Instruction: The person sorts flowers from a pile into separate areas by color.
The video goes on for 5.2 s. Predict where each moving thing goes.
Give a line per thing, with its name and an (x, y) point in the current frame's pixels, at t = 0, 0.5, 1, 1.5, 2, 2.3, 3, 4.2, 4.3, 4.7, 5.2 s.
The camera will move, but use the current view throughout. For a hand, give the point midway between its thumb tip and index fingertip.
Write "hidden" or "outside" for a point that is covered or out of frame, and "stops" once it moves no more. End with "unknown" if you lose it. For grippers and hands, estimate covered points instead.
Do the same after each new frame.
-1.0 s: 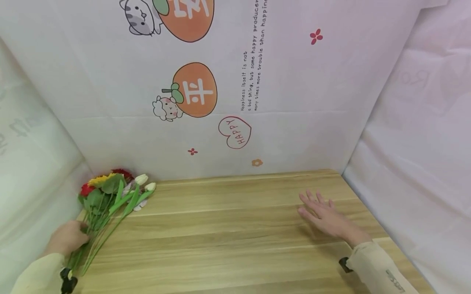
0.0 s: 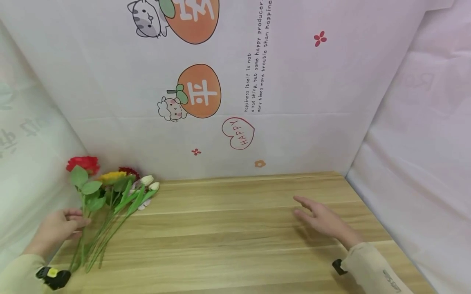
red rose: (84, 196) (106, 176) (143, 163) (184, 158) (223, 162) (233, 163) (241, 168) (290, 172) (295, 173) (311, 182) (318, 188)
left hand: (92, 217) (117, 197) (153, 186) (195, 184) (234, 188) (242, 188) (248, 186) (212, 197) (205, 200) (174, 208) (146, 212)
right hand: (300, 204) (293, 206) (283, 209) (260, 215) (240, 218) (239, 219) (246, 216) (296, 206) (302, 207) (319, 211) (330, 214)

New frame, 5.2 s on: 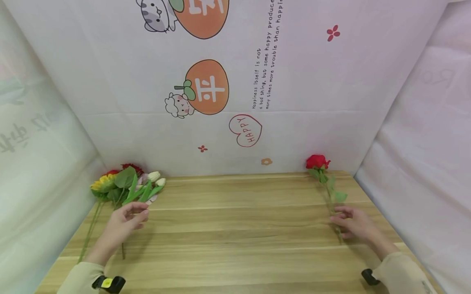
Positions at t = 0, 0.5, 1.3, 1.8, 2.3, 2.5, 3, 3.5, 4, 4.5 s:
yellow sunflower: (113, 203) (113, 203) (113, 203) (113, 203) (115, 204) (114, 204) (112, 202) (111, 201) (111, 186) (137, 171)
left hand: (153, 208) (142, 214) (125, 218) (124, 220) (127, 224) (124, 224) (122, 224) (121, 222) (124, 208) (149, 198)
right hand: (337, 214) (343, 214) (343, 217) (344, 217) (344, 218) (343, 217) (344, 217) (342, 215) (333, 211) (324, 211)

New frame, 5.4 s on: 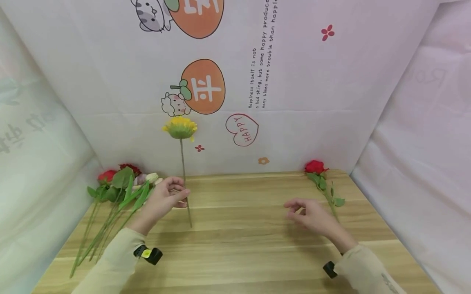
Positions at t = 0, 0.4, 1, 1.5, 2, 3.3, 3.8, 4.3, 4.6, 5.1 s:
yellow sunflower: (183, 160) (205, 159) (229, 161) (231, 166) (238, 168) (285, 184) (288, 194) stops
left hand: (192, 188) (214, 187) (238, 189) (241, 189) (246, 188) (180, 204) (160, 207) (152, 209) (148, 210) (141, 211)
right hand: (289, 211) (264, 217) (239, 222) (241, 221) (245, 215) (295, 215) (300, 217) stops

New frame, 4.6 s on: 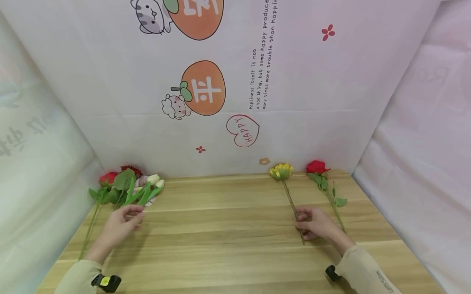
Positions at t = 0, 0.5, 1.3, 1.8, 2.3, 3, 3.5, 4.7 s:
white tulip: (133, 201) (133, 201) (133, 201) (133, 201) (132, 202) (131, 207) (130, 203) (142, 184)
left hand: (149, 212) (142, 213) (134, 213) (129, 213) (125, 217) (122, 222) (122, 220) (148, 196)
right hand: (300, 218) (300, 218) (302, 218) (300, 213) (299, 214) (297, 215) (296, 215) (290, 212)

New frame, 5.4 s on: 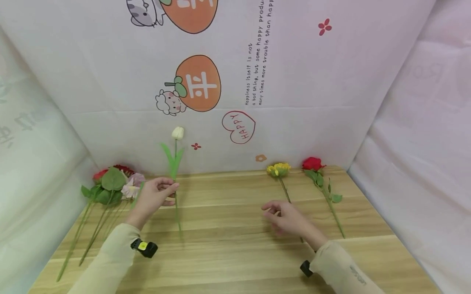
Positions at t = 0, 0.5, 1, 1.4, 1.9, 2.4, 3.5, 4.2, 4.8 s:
white tulip: (174, 175) (208, 178) (224, 182) (231, 185) (233, 186) (237, 189) (241, 201) (240, 206) (239, 206)
left hand: (182, 184) (215, 187) (231, 190) (238, 191) (240, 193) (241, 195) (244, 204) stops
right hand: (267, 212) (244, 219) (235, 223) (237, 226) (239, 228) (242, 229) (248, 236) (247, 230) (248, 228)

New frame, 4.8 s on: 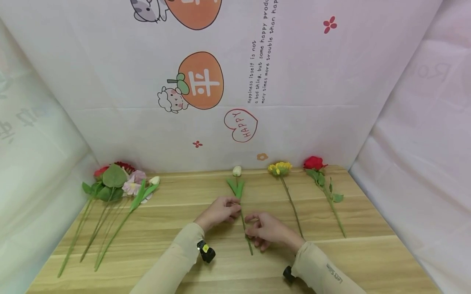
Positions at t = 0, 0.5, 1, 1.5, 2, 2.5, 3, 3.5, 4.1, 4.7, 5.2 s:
pale pink flower: (131, 187) (131, 187) (131, 187) (131, 187) (131, 187) (131, 187) (131, 187) (128, 189) (128, 189) (123, 179) (144, 169)
left hand: (245, 204) (238, 202) (213, 200) (168, 196) (133, 196) (124, 211) (121, 213) (123, 214) (123, 210) (126, 198) (151, 189)
right hand: (249, 226) (247, 224) (245, 223) (246, 222) (245, 223) (245, 224) (245, 225) (245, 226) (243, 228) (239, 222) (231, 210)

